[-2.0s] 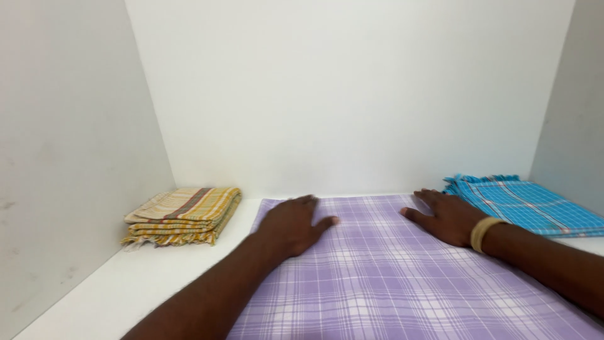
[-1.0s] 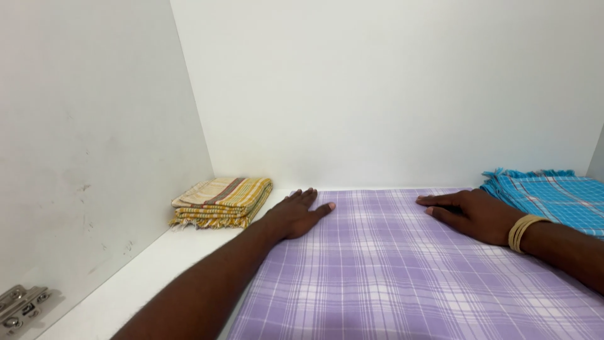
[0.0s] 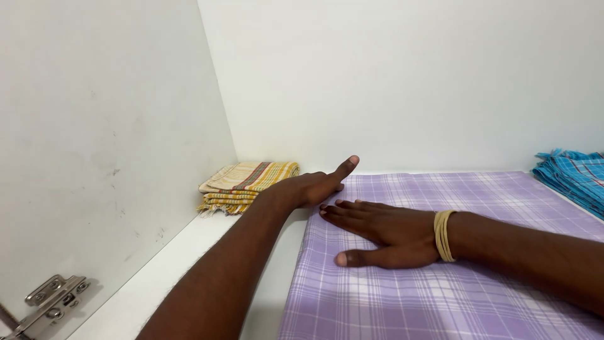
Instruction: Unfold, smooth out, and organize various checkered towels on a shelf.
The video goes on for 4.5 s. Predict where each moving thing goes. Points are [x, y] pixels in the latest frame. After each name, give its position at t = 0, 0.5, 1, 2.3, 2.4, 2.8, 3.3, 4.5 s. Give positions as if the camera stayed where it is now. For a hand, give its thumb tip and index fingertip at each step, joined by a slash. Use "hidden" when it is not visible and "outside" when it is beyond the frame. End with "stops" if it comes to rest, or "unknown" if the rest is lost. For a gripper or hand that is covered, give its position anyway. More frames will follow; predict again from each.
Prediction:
left hand: [355, 161]/[336, 190] [339, 161]/[335, 190] [339, 161]/[335, 188] [350, 189]/[330, 174] [349, 190]/[328, 174] [351, 191]/[330, 176] [430, 195]/[417, 182] [396, 193]/[365, 177]
right hand: [339, 258]/[329, 213] [321, 326]/[295, 247] [310, 266]/[289, 247] [374, 211]/[368, 193] [378, 210]/[374, 190] [437, 193]/[439, 175] [466, 194]/[469, 175] [464, 195]/[487, 176]

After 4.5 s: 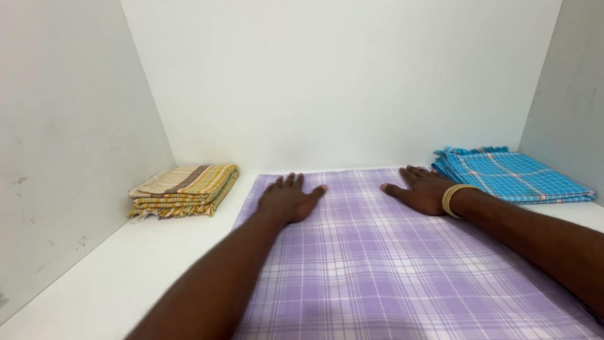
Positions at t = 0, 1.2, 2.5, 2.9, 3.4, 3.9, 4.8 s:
left hand: [323, 187]/[299, 174] [281, 191]/[276, 188] [279, 184]/[261, 212] [281, 193]/[263, 181] [288, 201]/[281, 170] [309, 189]/[309, 187] [343, 182]/[321, 165]
right hand: [384, 187]/[405, 169] [257, 241]/[256, 212] [240, 264]/[234, 229] outside/[202, 263] [296, 239]/[281, 216] [298, 298]/[264, 251] [304, 256]/[288, 249]

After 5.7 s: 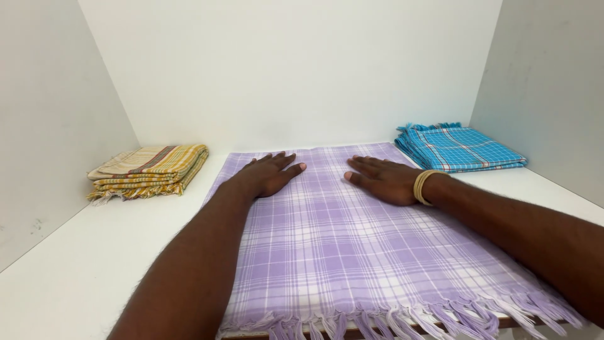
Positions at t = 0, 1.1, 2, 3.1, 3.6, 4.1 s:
left hand: [304, 166]/[292, 156] [435, 231]/[418, 187] outside/[586, 330] [488, 337]/[520, 276] [344, 183]/[336, 172] [298, 168]/[282, 158]
right hand: [348, 175]/[351, 160] [386, 166]/[368, 155] [385, 166]/[367, 159] [382, 171]/[361, 161] [380, 171]/[366, 163] [383, 173]/[368, 165]

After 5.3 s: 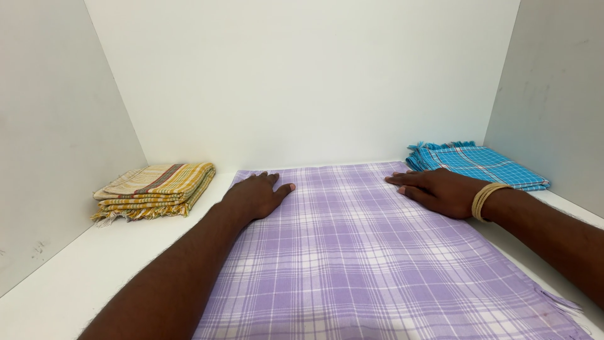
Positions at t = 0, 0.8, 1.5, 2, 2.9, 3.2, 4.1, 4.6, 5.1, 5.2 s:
purple plaid towel: [340, 234] [340, 234] [332, 233] [373, 233] [448, 205] [462, 216] [459, 219] [474, 223] stops
left hand: [292, 186]/[275, 175] [249, 186]/[222, 197] [233, 201]/[226, 202] [326, 156]/[324, 152] [332, 206]/[322, 205] [344, 204]/[334, 206] [373, 195]/[358, 200] [417, 169]/[400, 172] [480, 168]/[415, 183] [478, 168]/[415, 184]
right hand: [403, 190]/[387, 179] [402, 190]/[386, 180] [391, 188]/[382, 168] [325, 139]/[328, 143] [428, 153]/[418, 118] [467, 150]/[471, 137] [478, 169]/[482, 164] [441, 166]/[438, 163] [445, 176]/[444, 171] [442, 176]/[443, 170]

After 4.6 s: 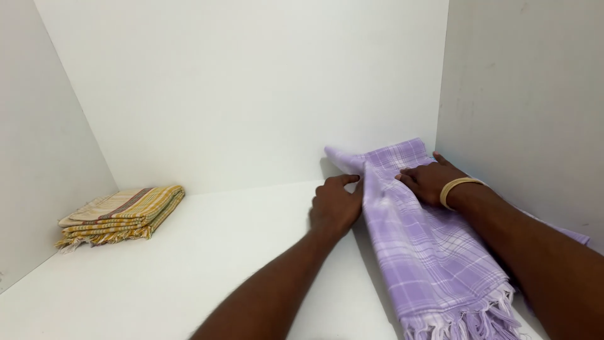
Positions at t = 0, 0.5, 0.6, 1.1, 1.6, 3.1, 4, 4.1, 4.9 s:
purple plaid towel: [439, 229] [439, 228] [440, 227] [436, 231] [420, 229] [397, 242] [337, 253] [310, 257] [311, 254]
left hand: [368, 182]/[358, 186] [425, 178]/[376, 194] [424, 178]/[377, 195] [391, 180]/[370, 183] [355, 201]/[325, 160] [308, 226]/[292, 223] [257, 230]/[244, 242] [240, 220]/[219, 241] [320, 226]/[306, 203]
right hand: [400, 177]/[400, 174] [406, 187]/[408, 182] [404, 186]/[407, 180] [407, 191]/[409, 180] [399, 186]/[398, 179] [432, 188]/[440, 176] [401, 198]/[403, 195] [375, 211]/[380, 206] [314, 215]/[302, 204]

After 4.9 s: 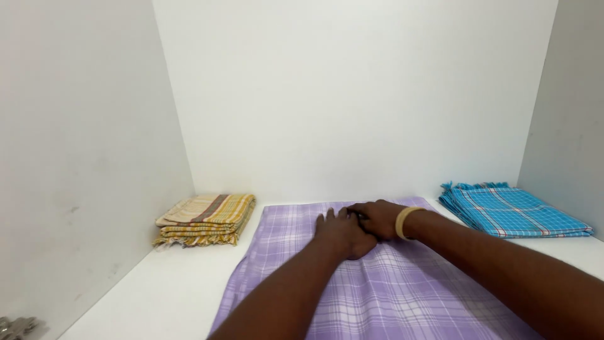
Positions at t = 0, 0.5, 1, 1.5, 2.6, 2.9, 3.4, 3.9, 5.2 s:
left hand: [374, 239]/[356, 213] [384, 245]/[353, 214] [351, 232]/[318, 210] [296, 217]/[274, 218] [288, 203]/[272, 221] [287, 208]/[268, 223] [279, 223]/[270, 225] [307, 226]/[294, 209] [377, 200]/[357, 216]
right hand: [364, 226]/[349, 213] [373, 222]/[368, 208] [406, 217]/[412, 201] [395, 223]/[394, 204] outside/[222, 295] outside [294, 263]/[287, 237] [305, 240]/[312, 220] [376, 244]/[361, 237]

